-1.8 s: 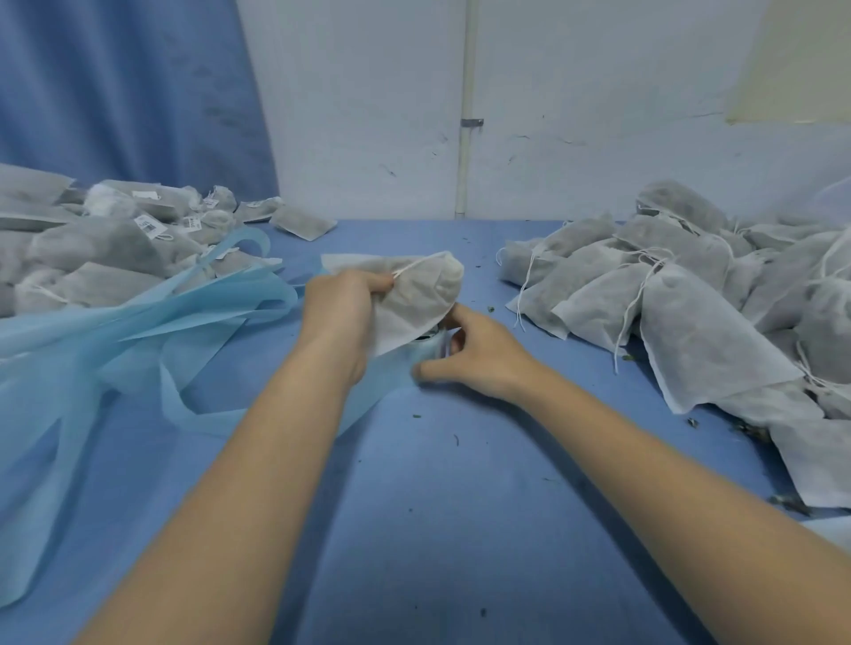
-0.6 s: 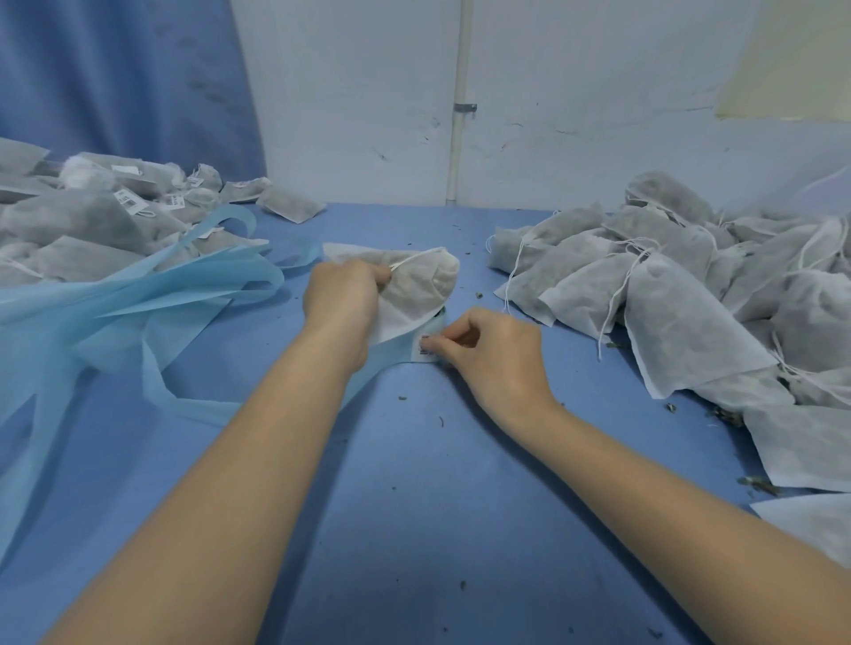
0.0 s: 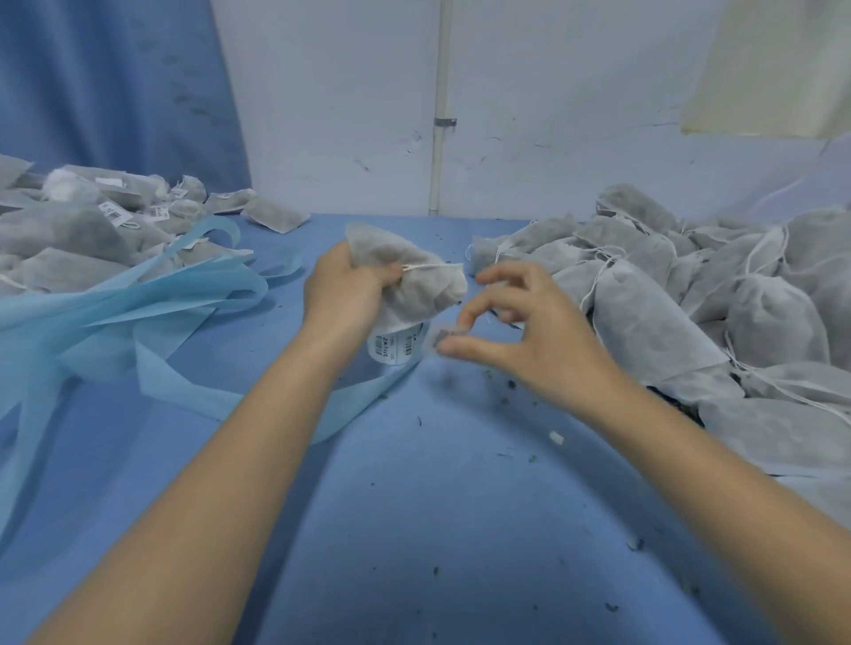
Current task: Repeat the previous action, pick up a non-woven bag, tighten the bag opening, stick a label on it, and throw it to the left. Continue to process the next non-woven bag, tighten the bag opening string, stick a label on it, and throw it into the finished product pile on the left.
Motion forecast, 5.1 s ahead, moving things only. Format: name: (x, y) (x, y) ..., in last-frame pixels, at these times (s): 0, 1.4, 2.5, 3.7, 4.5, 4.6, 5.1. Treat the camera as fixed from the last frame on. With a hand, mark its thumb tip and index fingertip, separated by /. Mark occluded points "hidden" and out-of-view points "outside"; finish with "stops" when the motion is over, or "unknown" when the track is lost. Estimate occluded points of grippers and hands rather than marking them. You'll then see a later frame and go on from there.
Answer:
white non-woven drawstring bag: (406, 279) (468, 307) hidden hidden hidden hidden hidden
white non-woven drawstring bag: (648, 323) (648, 323) (654, 306) (510, 382) (507, 429) (497, 436) (473, 433)
white barcode label: (443, 340) (470, 285) hidden hidden hidden hidden hidden
left hand: (398, 267)/(399, 253) (460, 251)/(464, 269) (563, 315)/(577, 321) (543, 357)/(542, 333) (595, 350)/(596, 331) (616, 343)/(593, 351) (574, 320)/(568, 333)
right hand: (433, 348)/(453, 333) (489, 291)/(532, 257) (560, 274)/(549, 256) (581, 333)/(571, 323) (626, 328)/(629, 327) (627, 332)/(633, 340) (578, 310)/(570, 347)

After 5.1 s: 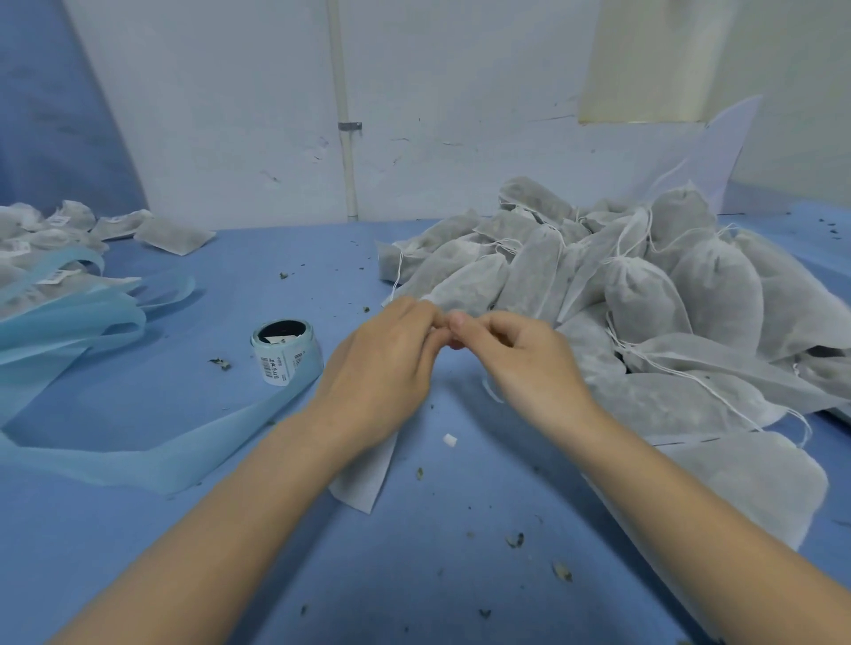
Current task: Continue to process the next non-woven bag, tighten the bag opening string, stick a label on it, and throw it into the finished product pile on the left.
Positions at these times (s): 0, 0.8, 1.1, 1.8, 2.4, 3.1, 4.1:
white non-woven drawstring bag: (375, 446) (395, 463) (401, 461) (376, 461) (404, 459) (420, 452) (483, 438)
left hand: (446, 320)/(448, 333) (448, 332)/(450, 340) (449, 324)/(457, 339) (462, 337)/(469, 354) (451, 325)/(465, 356) (439, 319)/(436, 334) (472, 314)/(446, 312)
right hand: (452, 310)/(449, 347) (468, 343)/(435, 307) (463, 351)/(427, 318) (462, 337)/(454, 352) (471, 341)/(463, 344) (464, 336)/(457, 343) (516, 288)/(513, 293)

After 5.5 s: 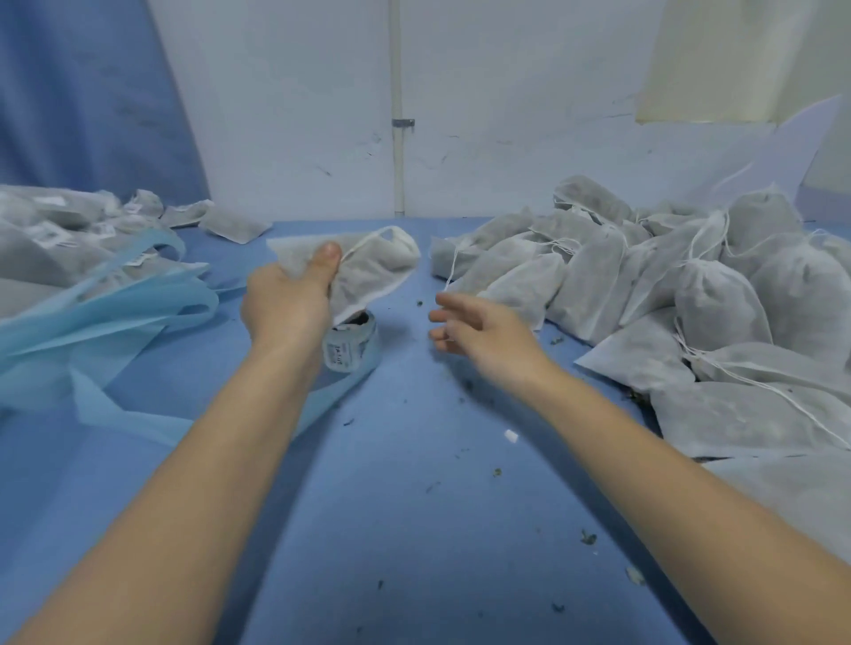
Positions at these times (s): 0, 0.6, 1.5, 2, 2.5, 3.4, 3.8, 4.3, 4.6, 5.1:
white non-woven drawstring bag: (356, 266) (349, 279) (367, 285) (375, 286) (405, 279) (448, 290) (452, 296) (399, 287) (86, 267) (86, 267)
white barcode label: hidden hidden (375, 339) (369, 349) (415, 293) (469, 297) (472, 307) (395, 259) hidden hidden
left hand: (332, 235)/(330, 262) (308, 251)/(298, 274) (329, 254)/(317, 276) (335, 256)/(323, 277) (399, 259)/(380, 274) (476, 324)/(461, 290) (483, 326)/(468, 305) (391, 252)/(400, 257) (316, 242)/(335, 250) (564, 311)/(610, 324)
right hand: (448, 325)/(436, 301) (343, 352)/(363, 316) (373, 340)/(381, 335) (360, 363)/(373, 361) (412, 301)/(428, 288) (459, 254)/(470, 258) (460, 270)/(475, 269) (431, 280)/(462, 273) (281, 217)/(259, 174) (577, 262)/(555, 252)

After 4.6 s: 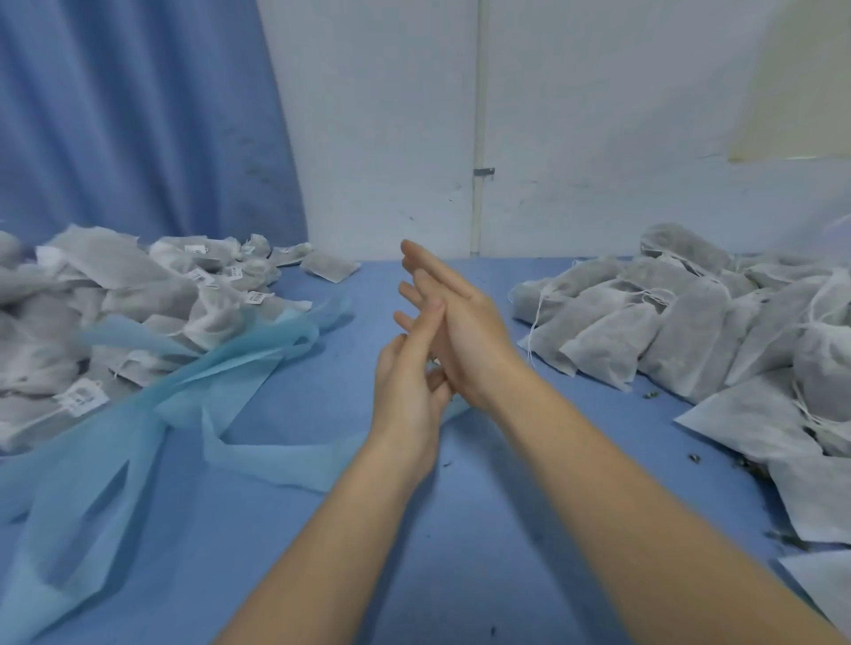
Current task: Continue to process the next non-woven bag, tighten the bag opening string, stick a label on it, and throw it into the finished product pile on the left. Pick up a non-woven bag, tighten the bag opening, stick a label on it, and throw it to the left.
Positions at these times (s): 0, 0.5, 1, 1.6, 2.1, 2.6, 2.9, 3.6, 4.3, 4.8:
white non-woven drawstring bag: (747, 416) (747, 416) (799, 449) (593, 419) (549, 445) (533, 440) (533, 444) (543, 446) (542, 450) (511, 454)
left hand: (435, 302)/(444, 305) (668, 371)/(722, 389) (707, 405)/(710, 396) (504, 391)/(541, 385) (668, 433)/(635, 330) (644, 399)/(644, 415) (623, 385)/(629, 393) (623, 394)/(635, 407) (619, 396)/(645, 422) (607, 391)/(615, 408)
right hand: (403, 278)/(391, 244) (686, 325)/(664, 316) (748, 375)/(729, 366) (653, 364)/(640, 428) (632, 376)/(620, 388) (642, 373)/(682, 431) (677, 400)/(664, 390) (625, 409)/(590, 371) (620, 400)/(613, 412) (626, 399)/(617, 408)

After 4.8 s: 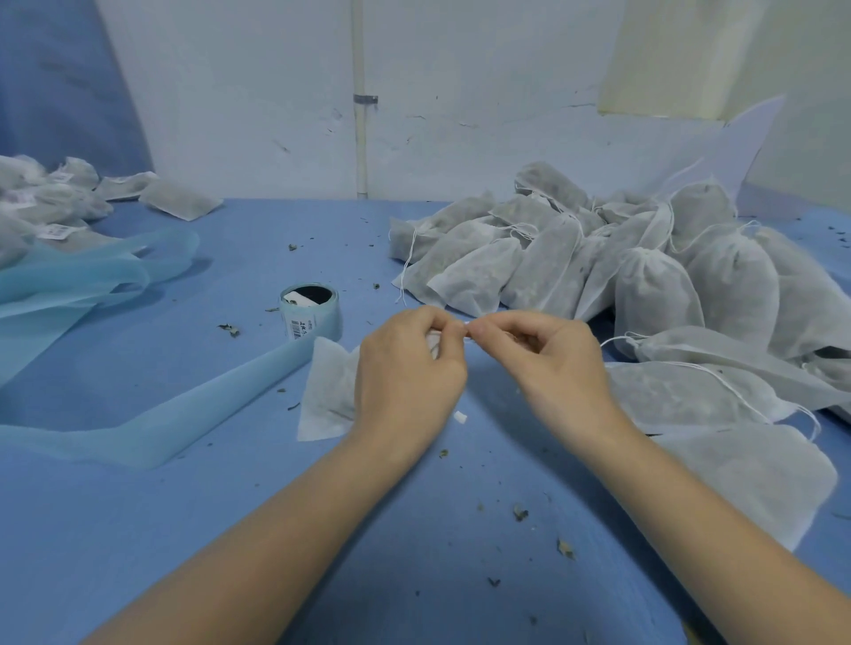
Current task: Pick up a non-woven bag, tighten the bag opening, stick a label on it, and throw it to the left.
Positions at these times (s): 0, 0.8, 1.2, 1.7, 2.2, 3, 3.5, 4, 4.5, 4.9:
white non-woven drawstring bag: (352, 386) (361, 391) (362, 388) (467, 436) (491, 348) (444, 334) (278, 243) (273, 261) (296, 268) (295, 269)
left hand: (455, 314)/(463, 331) (475, 317)/(472, 317) (475, 302)/(477, 306) (425, 282)/(440, 293) (476, 329)/(483, 340) (464, 328)/(448, 325) (280, 237)/(258, 238) (269, 251)/(247, 253) (282, 251)/(254, 255) (278, 254)/(253, 258)
right hand: (471, 320)/(462, 330) (486, 313)/(487, 329) (477, 310)/(469, 318) (465, 300)/(465, 311) (551, 278)/(552, 301) (467, 321)/(466, 326) (380, 311)/(371, 286) (299, 336)/(311, 296) (322, 341)/(326, 310) (328, 323)/(332, 323)

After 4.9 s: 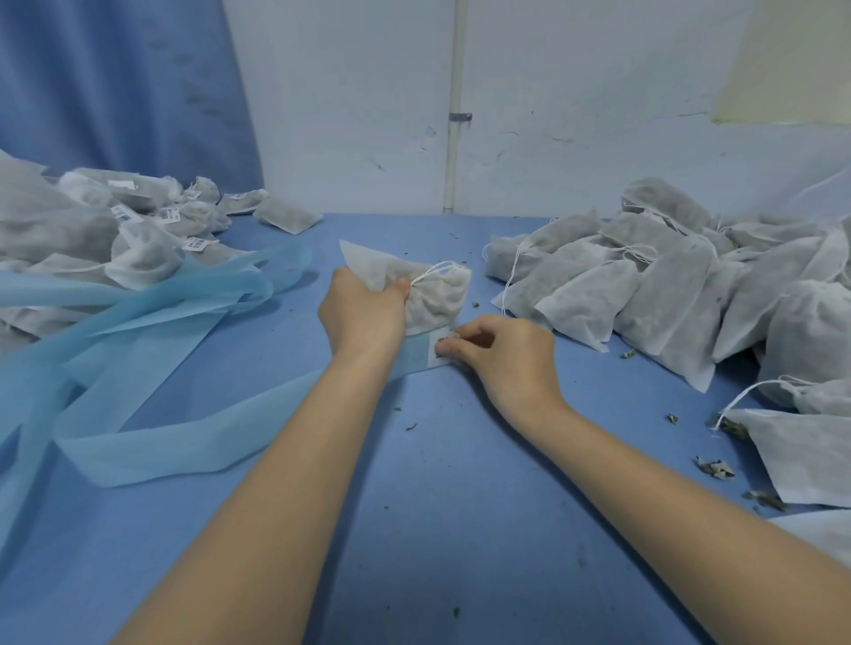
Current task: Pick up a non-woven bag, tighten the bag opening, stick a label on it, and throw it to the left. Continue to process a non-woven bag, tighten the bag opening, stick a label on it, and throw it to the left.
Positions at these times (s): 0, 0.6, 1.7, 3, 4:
white non-woven drawstring bag: (412, 289) (439, 275) (521, 292) (192, 213) (192, 213)
white non-woven drawstring bag: (802, 456) (802, 456) (802, 456) (802, 456) (619, 410)
white barcode label: (439, 347) (462, 331) (540, 302) (199, 207) (199, 207)
left hand: (395, 273)/(369, 275) (437, 264)/(410, 260) (553, 325)/(522, 273) (569, 249)/(626, 275) (622, 419)/(610, 387)
right hand: (439, 343)/(444, 344) (456, 338)/(468, 327) (548, 265)/(547, 267) (573, 231)/(562, 207) (648, 321)/(624, 356)

